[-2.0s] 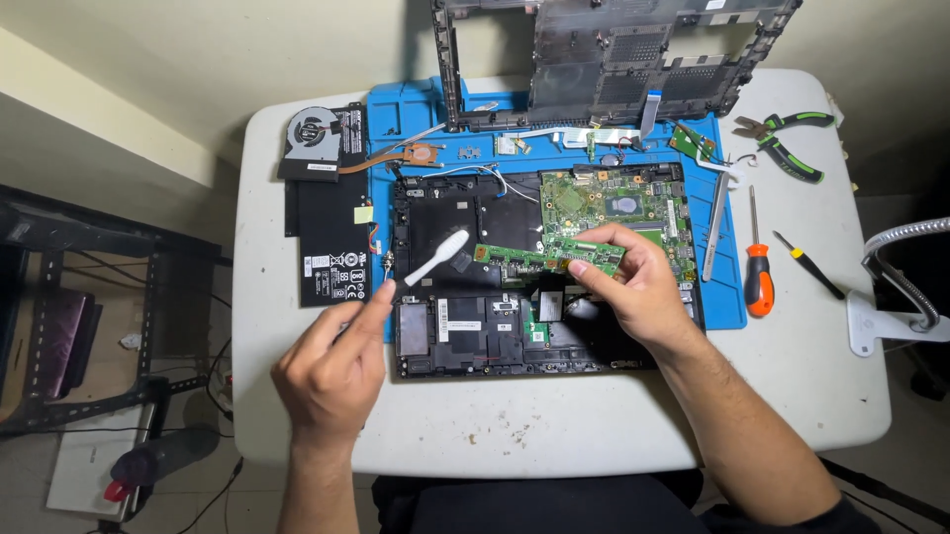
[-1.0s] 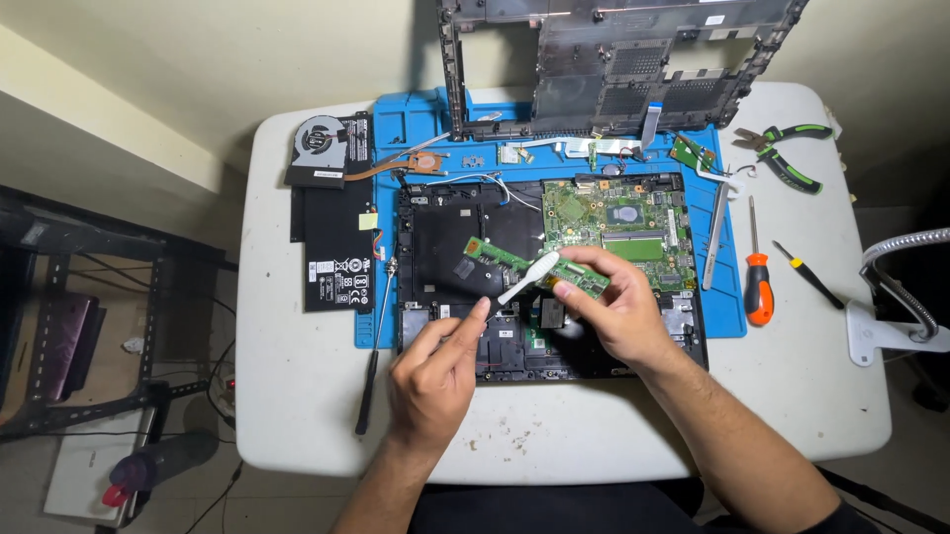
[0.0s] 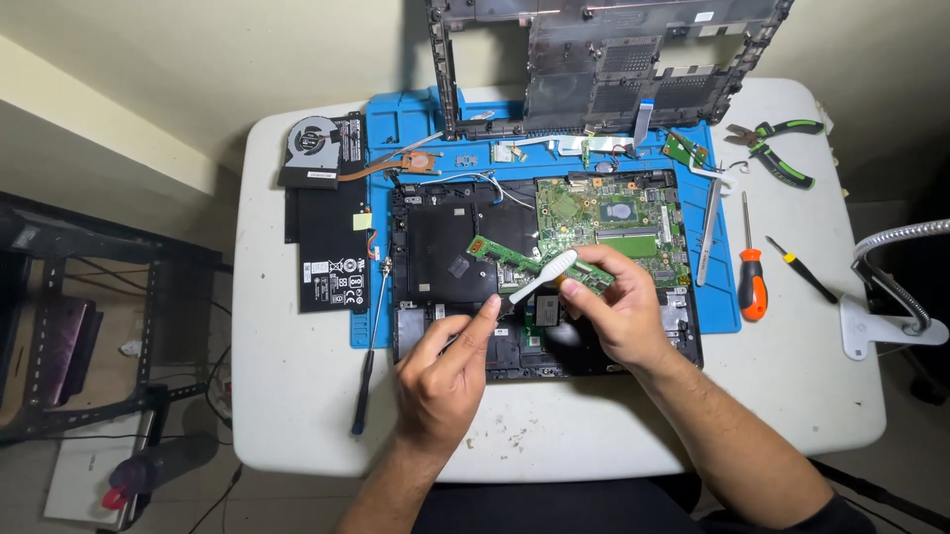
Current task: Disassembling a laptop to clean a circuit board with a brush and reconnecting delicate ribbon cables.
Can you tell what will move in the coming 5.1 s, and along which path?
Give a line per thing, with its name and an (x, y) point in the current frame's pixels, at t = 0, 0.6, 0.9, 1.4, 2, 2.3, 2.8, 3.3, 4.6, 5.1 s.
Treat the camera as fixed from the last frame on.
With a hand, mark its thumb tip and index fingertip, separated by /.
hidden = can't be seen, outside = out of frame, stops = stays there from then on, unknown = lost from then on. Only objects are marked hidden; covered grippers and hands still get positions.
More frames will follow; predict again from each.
white and black toothbrush: (502, 304) (459, 319) (459, 320) (486, 307) (485, 297) (461, 281) (497, 297) (480, 303) (476, 308) (456, 307)
narrow green circuit board: (543, 264) (573, 238) (566, 240) (545, 262) (538, 261) (536, 259) (547, 259) (548, 260) (539, 293) (551, 289)
left hand: (479, 319)/(493, 301) (448, 339)/(449, 314) (446, 339)/(449, 315) (444, 321)/(479, 307) (451, 313)/(473, 297) (441, 303)/(458, 280) (474, 320)/(495, 297) (443, 317)/(470, 302) (446, 318)/(466, 305) (424, 320)/(446, 306)
right hand: (564, 284)/(565, 260) (637, 250)/(610, 239) (575, 289)/(588, 225) (556, 289)/(547, 256) (553, 284)/(543, 252) (554, 283)/(544, 250) (561, 286)/(552, 244) (560, 300)/(552, 247) (543, 330)/(529, 273) (559, 325)/(544, 260)

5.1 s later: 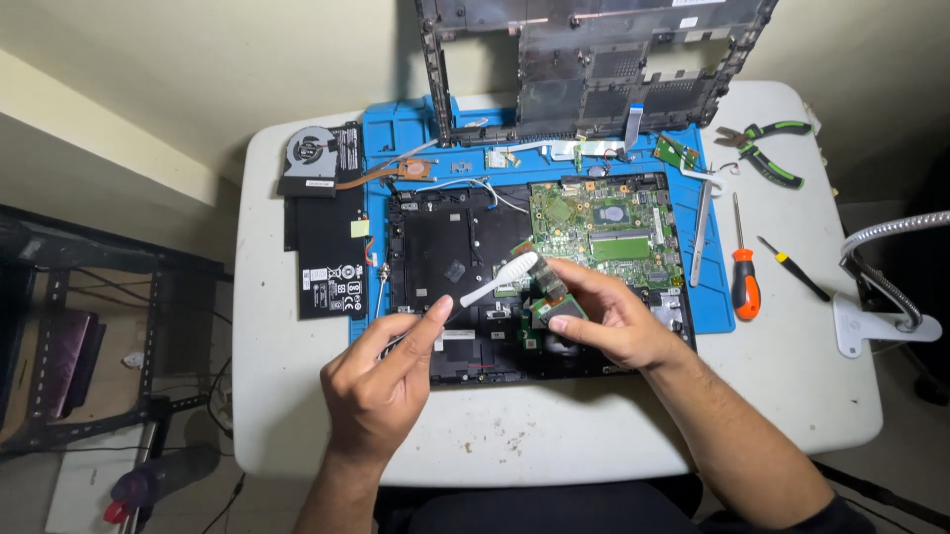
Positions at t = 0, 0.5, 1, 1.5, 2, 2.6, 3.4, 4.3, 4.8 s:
white and black toothbrush: (454, 306) (466, 302) (484, 298) (492, 305) (475, 316) (484, 326) (504, 349) (486, 323) (476, 323)
narrow green circuit board: (548, 288) (533, 303) (541, 291) (529, 295) (550, 265) (558, 282) (557, 267) (594, 244) (601, 230)
left hand: (423, 319)/(444, 305) (433, 313)/(455, 301) (434, 310)/(475, 296) (434, 319)/(485, 303) (445, 329)/(466, 314) (455, 342)/(478, 324) (445, 353)/(500, 344) (467, 347)/(475, 320) (457, 348)/(465, 319)
right hand: (556, 324)/(540, 260) (543, 335)/(526, 281) (546, 324)/(529, 271) (537, 327)/(522, 283) (551, 303)/(551, 241) (552, 314)/(550, 256) (540, 297)/(567, 268) (572, 273)/(593, 234) (588, 258)/(608, 224)

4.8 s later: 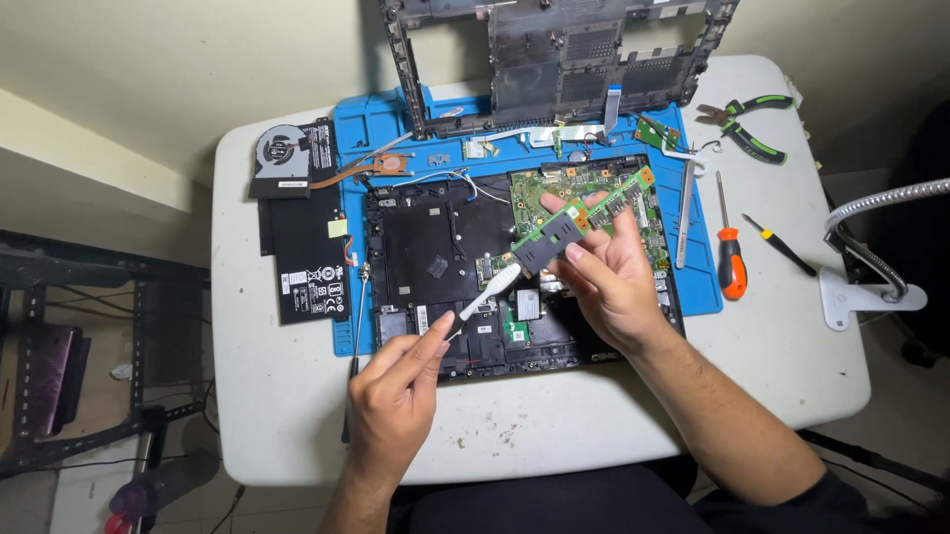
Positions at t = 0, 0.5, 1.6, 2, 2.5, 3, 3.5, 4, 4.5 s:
white and black toothbrush: (457, 320) (465, 337) (474, 328) (464, 321) (468, 323) (466, 317) (391, 274) (440, 253) (438, 253)
narrow green circuit board: (580, 218) (587, 258) (583, 267) (580, 251) (599, 249) (602, 251) (572, 219) (542, 229) (554, 219)
left hand: (439, 347)/(445, 317) (443, 359)/(453, 332) (446, 351)/(460, 324) (440, 338)/(454, 318) (445, 342)/(456, 315) (443, 335)/(453, 314) (377, 308)/(376, 279) (446, 276)/(430, 261) (432, 277)/(425, 261)
right hand: (569, 248)/(588, 212) (563, 279)/(571, 249) (546, 302)/(565, 275) (541, 286)/(554, 257) (565, 270)/(584, 251) (560, 273)/(584, 253) (556, 249)/(556, 218) (550, 260)/(559, 209) (556, 246)/(573, 200)

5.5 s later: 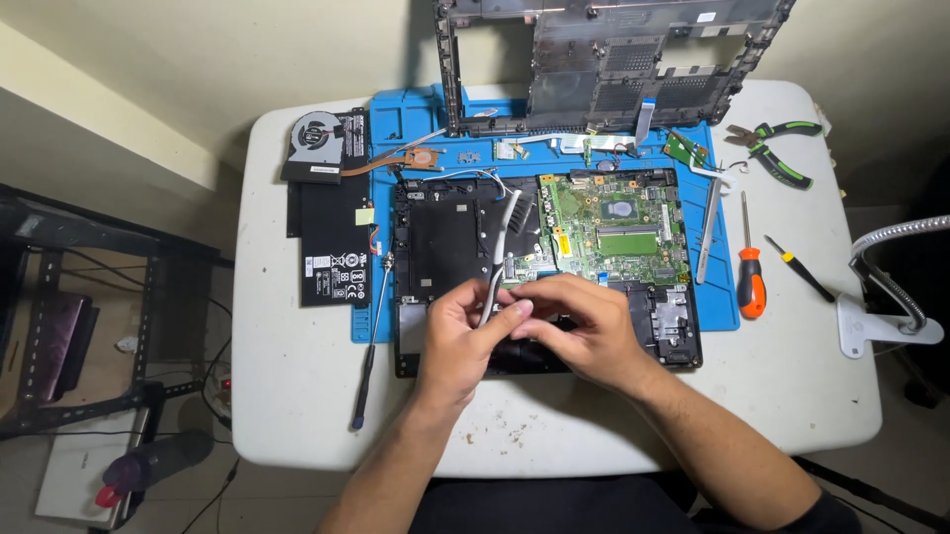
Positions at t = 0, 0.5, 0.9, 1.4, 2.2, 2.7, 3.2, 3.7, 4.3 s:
white and black toothbrush: (497, 267) (501, 317) (505, 323) (509, 323) (471, 293) (482, 309) (499, 331) (491, 303) (507, 342)
short black ribbon cable: hidden (555, 272) (567, 267) (558, 279) (548, 274) (555, 264) (559, 266) (524, 308) (560, 283)
left hand: (528, 303)/(516, 296) (493, 335)/(496, 343) (494, 339)/(490, 327) (500, 338)/(499, 328) (466, 312)/(460, 299) (477, 326)/(479, 326) (490, 347)/(494, 346) (514, 327)/(514, 317) (497, 356)/(492, 383)
right hand: (508, 327)/(512, 291) (556, 283)/(552, 258) (573, 281)/(575, 258) (560, 296)/(564, 273) (554, 284)/(554, 265) (568, 277)/(565, 261) (567, 274)/(589, 250) (536, 308)/(575, 312) (568, 283)/(591, 267)

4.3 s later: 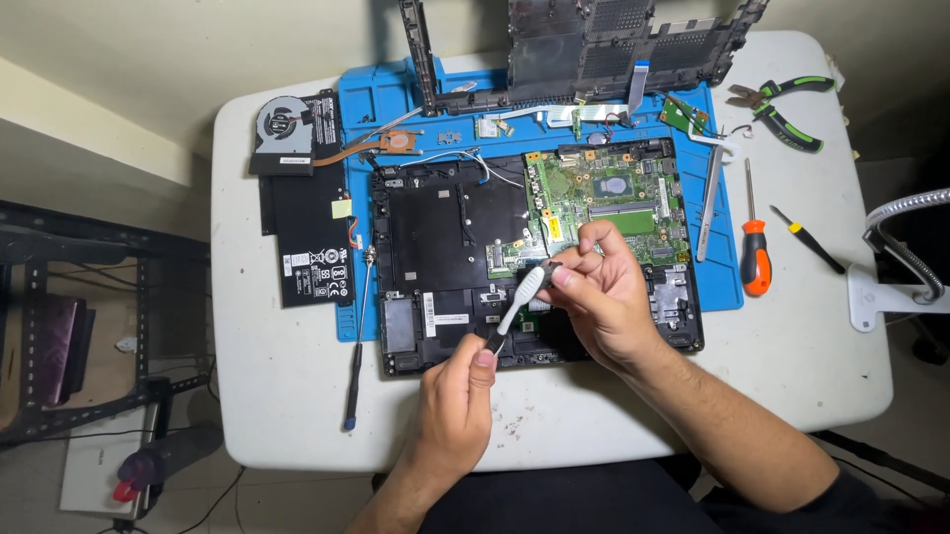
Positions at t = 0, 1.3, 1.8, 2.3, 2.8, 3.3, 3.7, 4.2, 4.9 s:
white and black toothbrush: (496, 338) (505, 329) (501, 324) (466, 314) (493, 319) (491, 319) (454, 302) (476, 316) (436, 292)
short black ribbon cable: (549, 273) (564, 272) (584, 268) (566, 264) (550, 274) (548, 271) (544, 269) (537, 274) (537, 282)
left hand: (485, 354)/(483, 382) (495, 342)/(489, 363) (493, 337)/(498, 356) (457, 327)/(462, 357) (483, 333)/(473, 349) (480, 331)/(473, 349) (449, 318)/(444, 329) (464, 331)/(452, 341) (427, 311)/(420, 326)
right hand: (558, 273)/(582, 254) (569, 277)/(611, 264) (595, 264)/(648, 250) (572, 269)/(583, 251) (550, 279)/(532, 267) (550, 275)/(533, 255) (551, 270)/(530, 251) (538, 282)/(533, 242) (540, 290)/(554, 263)

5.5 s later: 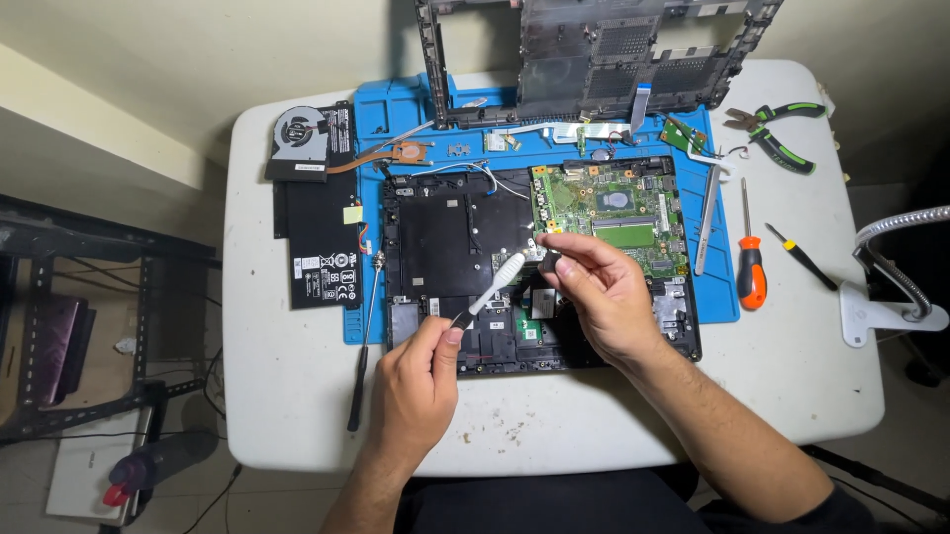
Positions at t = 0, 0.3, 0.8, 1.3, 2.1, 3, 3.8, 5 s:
white and black toothbrush: (463, 319) (477, 317) (423, 264) (458, 169) (475, 150) stops
narrow green circuit board: (546, 218) (546, 218) (546, 218) (546, 218) (546, 218) (549, 229) (542, 249) (534, 263)
short black ribbon cable: (549, 263) (545, 273) (575, 243) (600, 221) (558, 258) (508, 254) (517, 267) (523, 283)
left hand: (450, 334)/(450, 352) (467, 333)/(459, 339) (409, 288)/(414, 283) (440, 185)/(453, 169) (545, 254)/(560, 240) (510, 259)/(506, 243) (517, 274)/(511, 257) (526, 283)/(524, 264)
right hand: (558, 266)/(550, 241) (550, 279)/(588, 279) (588, 243)/(620, 247) (610, 223)/(636, 227) (573, 254)/(612, 245) (549, 264)/(569, 210) (536, 286)/(559, 232) (537, 302)/(556, 246)

